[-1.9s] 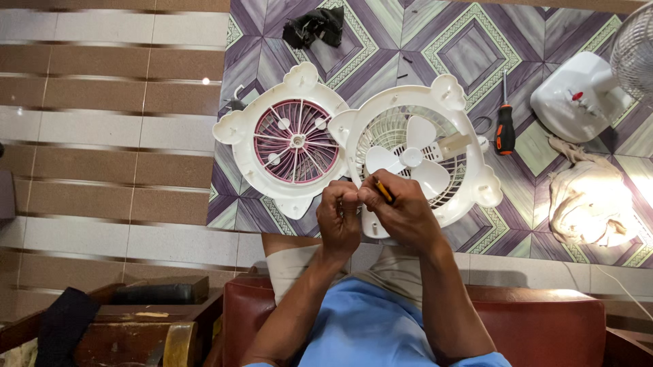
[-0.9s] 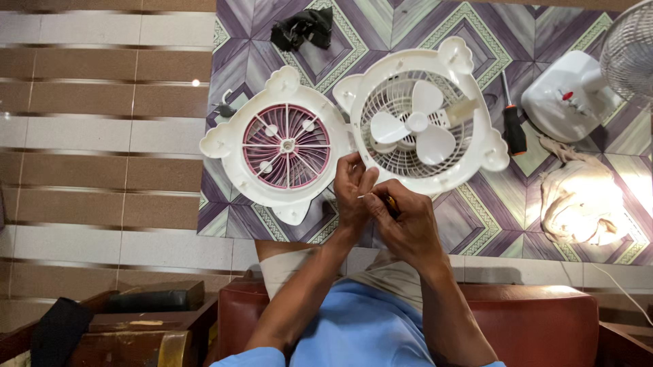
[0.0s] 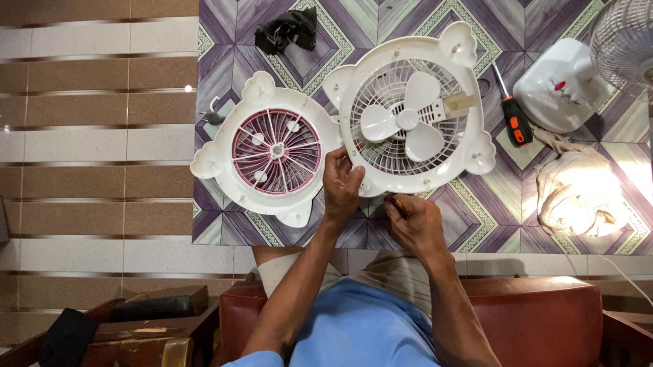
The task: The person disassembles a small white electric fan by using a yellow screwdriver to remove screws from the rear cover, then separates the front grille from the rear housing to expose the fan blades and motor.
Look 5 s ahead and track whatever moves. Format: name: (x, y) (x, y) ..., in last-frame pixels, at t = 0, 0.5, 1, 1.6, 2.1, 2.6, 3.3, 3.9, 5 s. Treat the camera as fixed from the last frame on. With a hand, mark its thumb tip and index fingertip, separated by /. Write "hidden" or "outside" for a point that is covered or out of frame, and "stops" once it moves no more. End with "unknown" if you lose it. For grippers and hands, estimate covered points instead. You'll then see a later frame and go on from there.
white rear fan housing with blades: (408, 118) (401, 120) (403, 134) (397, 130) (398, 135) (402, 124) (406, 107) stops
small yellow screwdriver: (401, 206) (420, 205) (429, 206) (430, 208) (413, 213) (417, 210) (384, 209) (352, 192) (364, 201)
small metal screw: hidden hidden hidden hidden hidden hidden (355, 216) (325, 188) (337, 187)
left hand: (361, 168)/(352, 148) (379, 184)/(356, 160) (387, 199)/(364, 174) (383, 197)/(360, 172) (370, 191)/(352, 175) (374, 190)/(357, 173) (332, 203)/(323, 198) (275, 198)/(247, 196) (270, 196)/(255, 186)
right hand: (386, 203)/(389, 204) (406, 200)/(414, 214) (412, 209)/(418, 215) (411, 209)/(416, 218) (395, 220)/(398, 222) (392, 214)/(394, 219) (361, 213)/(361, 212) (329, 187)/(330, 189) (345, 192)/(345, 186)

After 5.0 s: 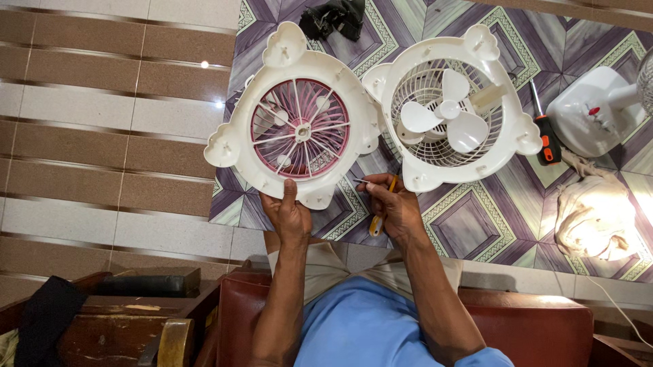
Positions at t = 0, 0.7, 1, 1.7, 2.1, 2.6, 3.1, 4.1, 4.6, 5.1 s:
white front fan cover with pink grille: (302, 131) (287, 130) (290, 130) (272, 133) (294, 140) (295, 158) (311, 159) (281, 166) (293, 124) (305, 102)
small yellow screwdriver: (387, 199) (389, 199) (386, 200) (384, 198) (365, 185) (354, 181) (360, 178) (284, 174) (302, 183) (375, 191)
left hand: (291, 182)/(276, 168) (284, 184)/(262, 174) (287, 187)/(259, 174) (272, 187)/(265, 177) (278, 189)/(286, 175) (295, 192)/(313, 177) (297, 190)/(320, 174) (233, 208)/(256, 172) (239, 165)/(266, 139) (258, 137)/(277, 125)
right hand: (369, 187)/(368, 181) (378, 177)/(378, 174) (377, 174)/(377, 171) (374, 173)/(378, 170) (349, 170)/(349, 172) (322, 183)/(324, 153) (332, 170)/(334, 166) (281, 164)/(282, 157) (296, 180)/(299, 160) (362, 187)/(369, 181)

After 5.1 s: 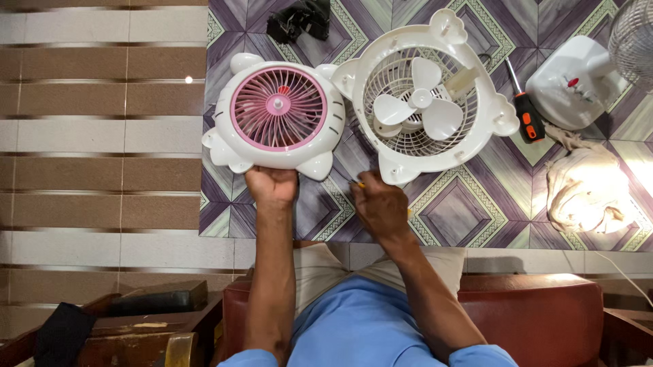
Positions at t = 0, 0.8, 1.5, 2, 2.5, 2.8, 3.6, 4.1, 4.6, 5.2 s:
white rear fan housing with blades: (420, 100) (419, 103) (404, 116) (313, 113) (317, 134) (330, 145) (383, 145) (387, 149) (384, 153) (392, 145)
white front fan cover with pink grille: (278, 108) (296, 110) stops
small yellow screwdriver: (365, 188) (419, 183) (458, 182) (455, 175) (451, 164) (453, 164) (461, 161) (458, 169) (454, 172) (452, 178)
left hand: (247, 148)/(264, 134) (367, 165)/(349, 147) (367, 184)/(367, 153) (302, 192)/(292, 167) (302, 207)/(291, 176) (307, 215)/(302, 195) (337, 205)/(331, 186) (344, 206)/(323, 169) (339, 215)/(317, 172) (351, 227)/(317, 162)
right hand: (352, 185)/(358, 179) (419, 186)/(421, 179) (451, 177)/(446, 188) (438, 170)/(433, 176) (436, 156)/(429, 161) (445, 160)/(424, 164) (462, 160)/(440, 173) (454, 158)/(430, 170) (450, 163)/(425, 176) (446, 164)/(423, 174)

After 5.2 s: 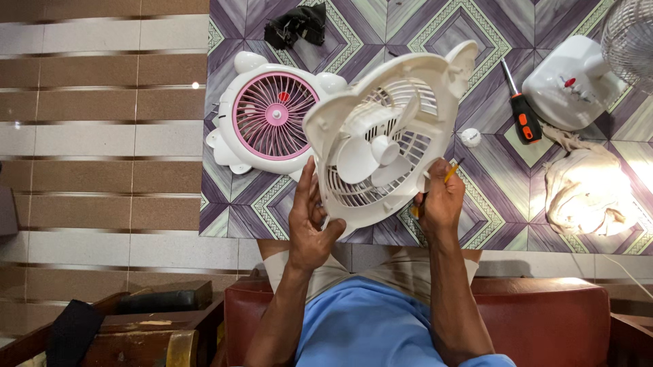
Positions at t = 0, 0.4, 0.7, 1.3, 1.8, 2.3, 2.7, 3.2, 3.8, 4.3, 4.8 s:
white rear fan housing with blades: (382, 143) (373, 133) (367, 130) (360, 127) (360, 128) (364, 126) (358, 127) (356, 123) (361, 125) (361, 129) (365, 130)
small yellow screwdriver: (449, 175) (459, 183) (464, 183) (458, 188) (440, 191) (439, 189) (439, 189) (447, 182) (452, 178) stops
left hand: (342, 224)/(308, 161) (327, 217)/(303, 156) (322, 212)/(308, 154) (318, 209)/(306, 155) (318, 205)/(307, 155) (319, 202)/(309, 153) (320, 203)/(311, 156) (325, 190)/(315, 149) (327, 180)/(311, 159) (324, 183)/(314, 173) (323, 184)/(319, 187)
right hand: (442, 161)/(419, 171) (450, 162)/(427, 173) (456, 161)/(432, 174) (446, 167)/(428, 169) (423, 178)/(419, 164) (416, 169)/(414, 169) (416, 170)/(415, 171) (420, 162)/(416, 159) stops

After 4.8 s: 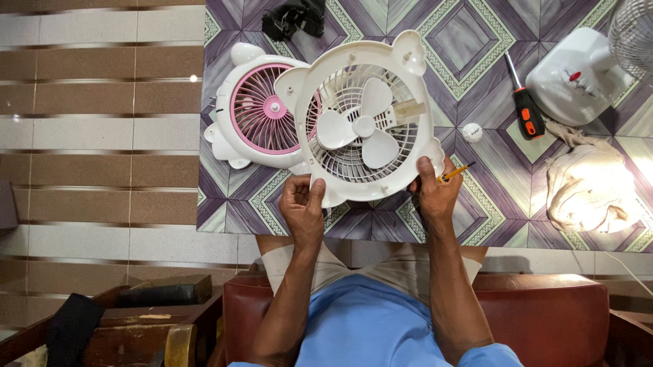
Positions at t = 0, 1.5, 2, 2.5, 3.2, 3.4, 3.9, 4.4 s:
white rear fan housing with blades: (363, 124) (387, 109) (363, 119) stops
white front fan cover with pink grille: (273, 107) (273, 107) (258, 112) (212, 120) (243, 146) (255, 147) (305, 140) (286, 166)
small yellow screwdriver: (450, 175) (467, 203) (344, 180) (328, 183) (387, 205) (403, 192) (421, 177) (416, 184)
left hand: (321, 180)/(316, 183) (296, 175)/(289, 167) (282, 171)/(256, 169) (268, 169)/(257, 159) (314, 196)/(304, 183) (312, 196)/(311, 185) (307, 233)/(280, 212) unknown
right hand: (422, 157)/(416, 157) (451, 181)/(451, 179) (322, 184)/(327, 184) (301, 180)/(309, 162) (339, 218)/(354, 170) (365, 207)/(360, 172) (392, 207)/(376, 180) (387, 218)/(368, 179)

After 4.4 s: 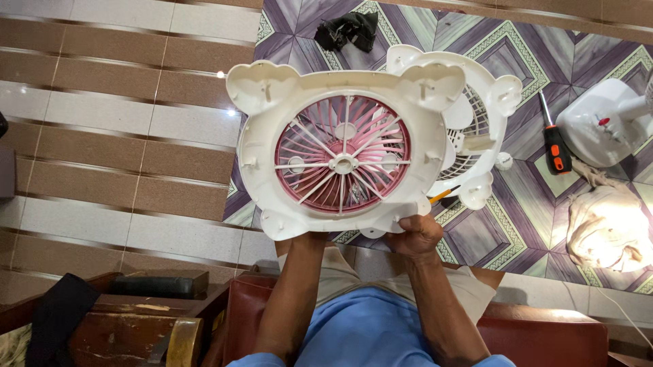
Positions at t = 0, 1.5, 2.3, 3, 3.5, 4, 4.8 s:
white front fan cover with pink grille: (343, 159) (330, 166) (327, 162) (324, 158) (323, 154) (317, 149) (296, 142)
small yellow screwdriver: (440, 197) (425, 184) (425, 181) (420, 177) (418, 178) (413, 182) (378, 187)
right hand: (408, 226)/(393, 187) (401, 211)/(380, 174) (405, 203)/(383, 175) (405, 194)/(381, 176) (403, 193)/(379, 175) (386, 201)/(371, 178) (344, 204)/(340, 180)

